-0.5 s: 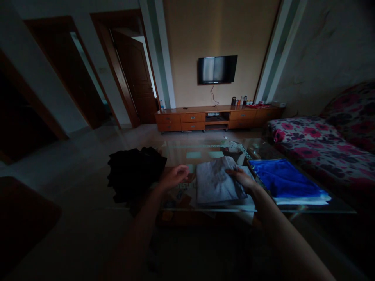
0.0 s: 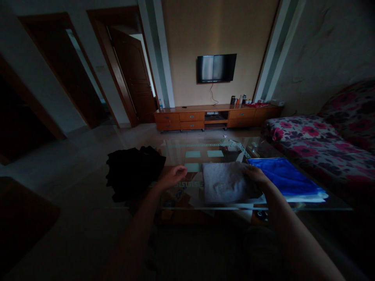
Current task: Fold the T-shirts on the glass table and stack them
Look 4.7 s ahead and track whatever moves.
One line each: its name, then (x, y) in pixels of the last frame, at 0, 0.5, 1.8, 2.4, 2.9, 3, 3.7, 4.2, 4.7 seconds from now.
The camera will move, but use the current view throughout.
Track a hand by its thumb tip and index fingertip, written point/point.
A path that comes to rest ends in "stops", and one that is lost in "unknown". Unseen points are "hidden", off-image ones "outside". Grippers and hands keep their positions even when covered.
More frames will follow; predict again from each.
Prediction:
light gray T-shirt: (223, 182) (228, 184) (204, 199) (200, 207) (200, 209) (201, 209) (203, 205) (206, 201) (203, 199)
left hand: (188, 172)/(188, 171) (188, 178)/(188, 178) (202, 185)/(202, 175) (206, 190)/(206, 177) (207, 195)/(207, 180) (207, 194)/(207, 180) (203, 195)/(202, 178) (194, 184)/(193, 174) (179, 191)/(184, 177)

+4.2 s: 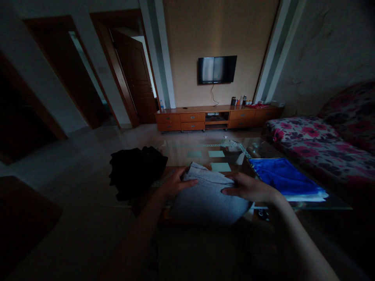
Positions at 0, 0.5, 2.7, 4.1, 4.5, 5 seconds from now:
light gray T-shirt: (209, 198) (206, 196) (208, 180) (206, 178) (212, 183) (213, 184)
left hand: (197, 183)/(195, 173) (183, 188)/(187, 176) unknown
right hand: (225, 193)/(223, 188) (232, 181)/(226, 178) (228, 192)/(232, 194) (210, 186)/(213, 175) (205, 189)/(211, 186) (194, 183)/(197, 175)

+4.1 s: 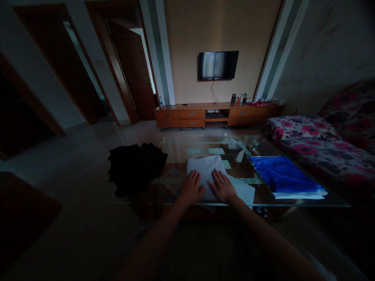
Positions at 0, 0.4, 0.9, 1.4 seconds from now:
light gray T-shirt: (206, 175) (212, 180) stops
left hand: (204, 187)/(201, 175) (190, 176)/(190, 171) (200, 185)/(199, 174) (199, 185)/(197, 175)
right hand: (210, 183)/(213, 172) (205, 186)/(211, 183) (194, 180)/(197, 172) (205, 183)/(210, 172)

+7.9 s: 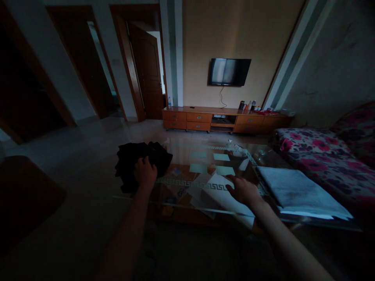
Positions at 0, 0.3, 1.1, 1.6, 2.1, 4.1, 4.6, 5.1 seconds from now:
black T-shirt with gray chest print: (141, 162) (142, 161) (211, 162) (218, 162) (209, 181) (205, 189) (206, 190) (203, 198)
left hand: (155, 166)/(150, 159) (144, 162)/(143, 160) (182, 152)/(191, 154) (194, 170)/(185, 152) (192, 188)/(193, 171) (176, 167)/(174, 167) (177, 176)/(183, 169) (184, 178)/(186, 175)
right hand: (229, 185)/(227, 177) (228, 194)/(227, 188) (227, 175)/(228, 166) unknown

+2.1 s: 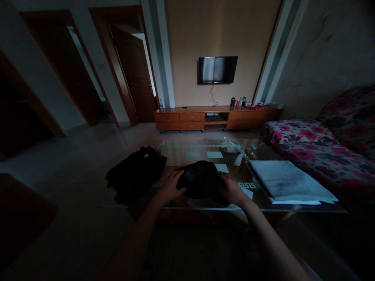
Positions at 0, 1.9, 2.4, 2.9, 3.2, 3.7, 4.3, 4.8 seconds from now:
black T-shirt with gray chest print: (202, 181) (199, 189) (200, 190) (197, 198) (202, 197) (201, 212) (200, 217) (201, 219)
left hand: (184, 190)/(185, 172) (167, 170)/(166, 170) (167, 179)/(174, 171) (176, 180)/(178, 177) (177, 179)/(178, 175) (177, 186)/(176, 179) (179, 184)/(179, 183) (179, 183)/(180, 181)
right hand: (216, 188)/(215, 182) (233, 182)/(235, 188) (234, 184)/(233, 179) (229, 190)/(222, 192) (227, 186)/(228, 172) (229, 189)/(230, 177) (230, 188)/(225, 178) (228, 185)/(228, 184)

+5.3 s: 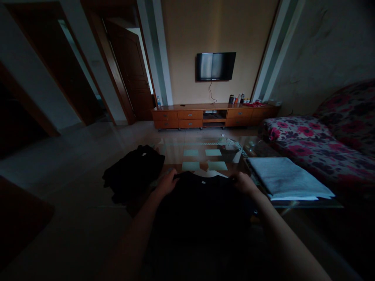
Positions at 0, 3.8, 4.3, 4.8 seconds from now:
black T-shirt with gray chest print: (202, 212) (204, 202) (209, 208) (204, 170)
left hand: (177, 178)/(177, 177) outside outside (121, 126)/(122, 127)
right hand: (233, 184)/(229, 181) outside unknown

